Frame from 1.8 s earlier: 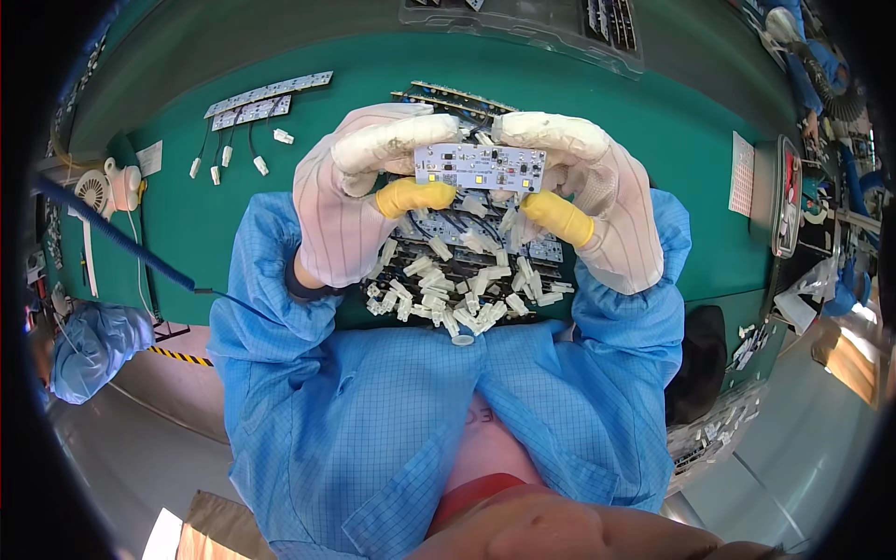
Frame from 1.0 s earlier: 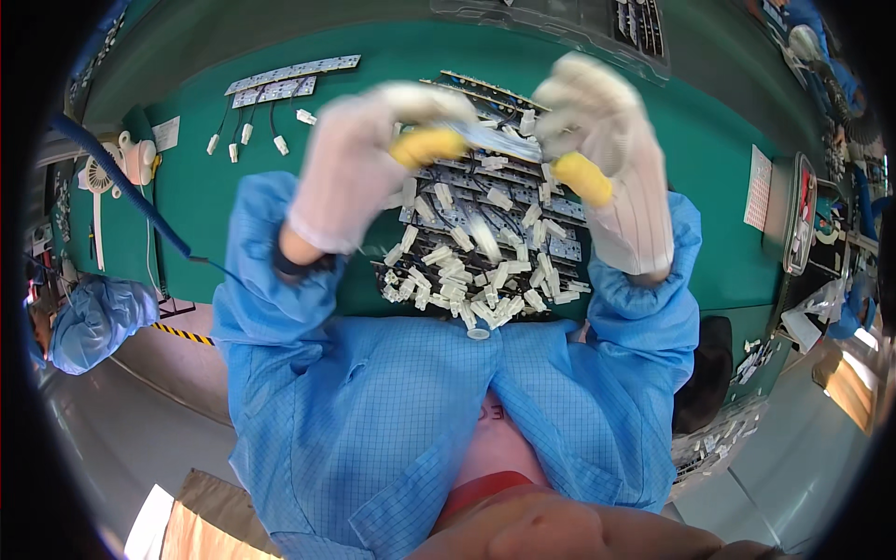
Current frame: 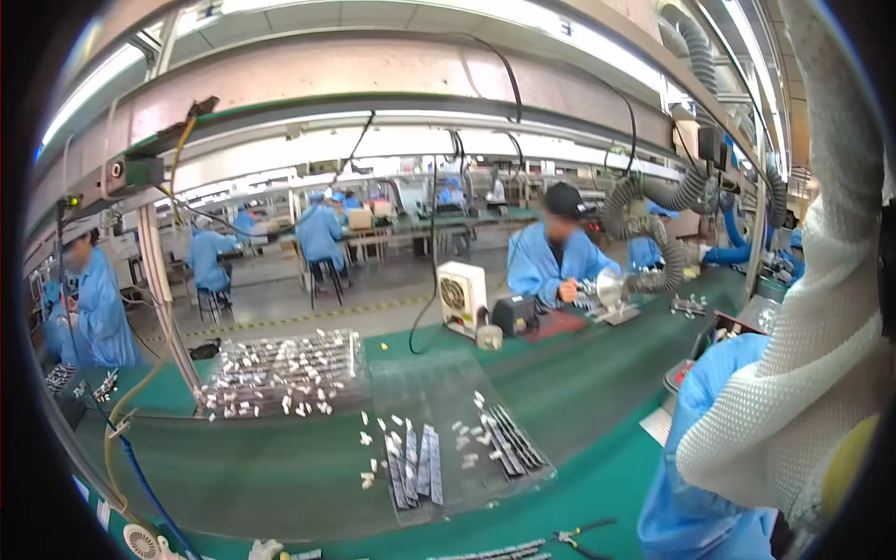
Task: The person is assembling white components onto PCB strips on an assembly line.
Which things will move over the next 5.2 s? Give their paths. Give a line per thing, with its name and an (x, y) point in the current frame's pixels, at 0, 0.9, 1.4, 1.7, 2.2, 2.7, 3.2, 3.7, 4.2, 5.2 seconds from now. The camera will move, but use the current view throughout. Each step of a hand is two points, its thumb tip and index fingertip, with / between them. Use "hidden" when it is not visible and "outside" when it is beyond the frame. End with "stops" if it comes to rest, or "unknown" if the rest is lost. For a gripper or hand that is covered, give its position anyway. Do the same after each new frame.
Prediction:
long white PCB strip: (490, 552) (490, 552) (468, 548) (453, 550) outside outside outside outside outside (463, 559)
black and yellow cutters: (577, 538) (577, 538) hidden hidden hidden hidden hidden (577, 499) outside hidden
left hand: outside/(277, 551) (284, 554)/(281, 544) (326, 551)/(325, 536) (354, 553)/(423, 543) outside outside outside outside outside outside
right hand: (641, 234)/(742, 27) (517, 485)/(583, 316) (510, 534)/(501, 531) (511, 534)/(500, 531) (545, 513)/(536, 503) (546, 520)/(540, 510) (555, 533)/(539, 519) (591, 514)/(588, 487) outside/(515, 541) (540, 509)/(522, 506)

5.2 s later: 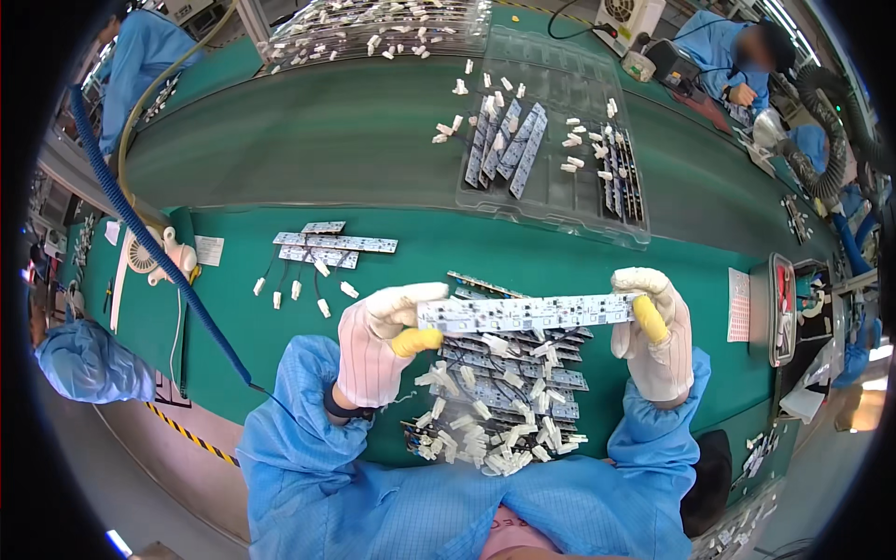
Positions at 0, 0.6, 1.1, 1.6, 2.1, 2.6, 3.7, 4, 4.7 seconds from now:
long white PCB strip: (529, 312) (528, 324) (550, 319) (515, 327) (517, 324) (520, 317) (527, 321) (542, 315) (523, 323)
black and yellow cutters: hidden hidden (683, 305) (683, 305) (648, 334) (646, 300) (663, 306) (670, 308) (670, 308)
left hand: (440, 339)/(436, 291) (429, 324)/(426, 291) (410, 293)/(403, 261) (370, 294)/(380, 275) (393, 307)/(387, 279) (394, 305)/(395, 278) (424, 324)/(421, 292) (415, 293)/(408, 264) (434, 343)/(426, 304)
right hand: (649, 297)/(620, 273) (640, 326)/(621, 303) (660, 352)/(611, 316) (607, 374)/(628, 288) (627, 360)/(653, 317) (640, 319)/(659, 296) (634, 329)/(623, 303) (645, 350)/(613, 310) (624, 318)/(611, 295)

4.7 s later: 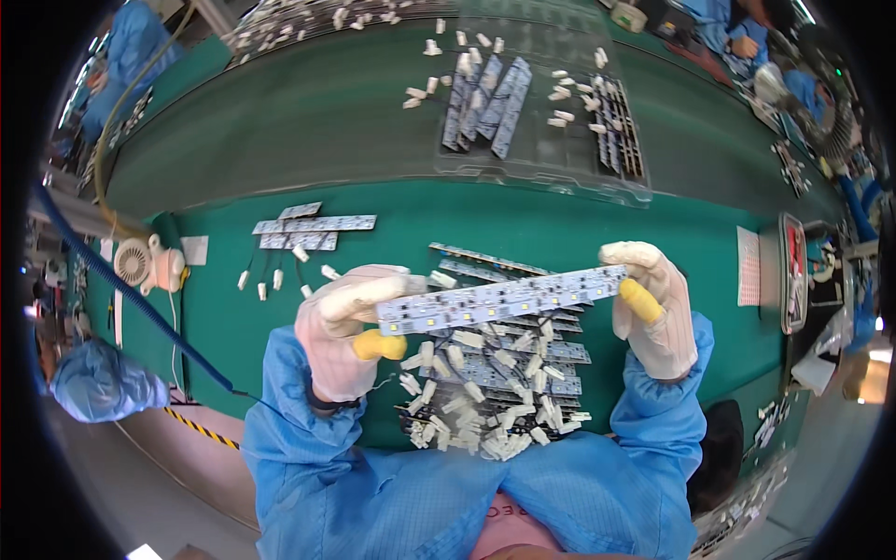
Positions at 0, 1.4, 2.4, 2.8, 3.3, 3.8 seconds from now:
long white PCB strip: (504, 300) (510, 284) (352, 200) (312, 197) stops
long white PCB strip: (494, 260) (494, 260) (494, 260) (515, 229) (510, 313) (511, 297)
left hand: (409, 327)/(398, 286) (393, 282)/(405, 265) (280, 197)/(289, 185) (296, 188)/(281, 156) (415, 284)/(431, 269) (424, 328)/(414, 273)
right hand: (621, 287)/(606, 261) (625, 280)/(599, 278) (575, 291)/(578, 247) (591, 264)/(590, 252) (571, 318)/(589, 252) (622, 288)/(605, 266)

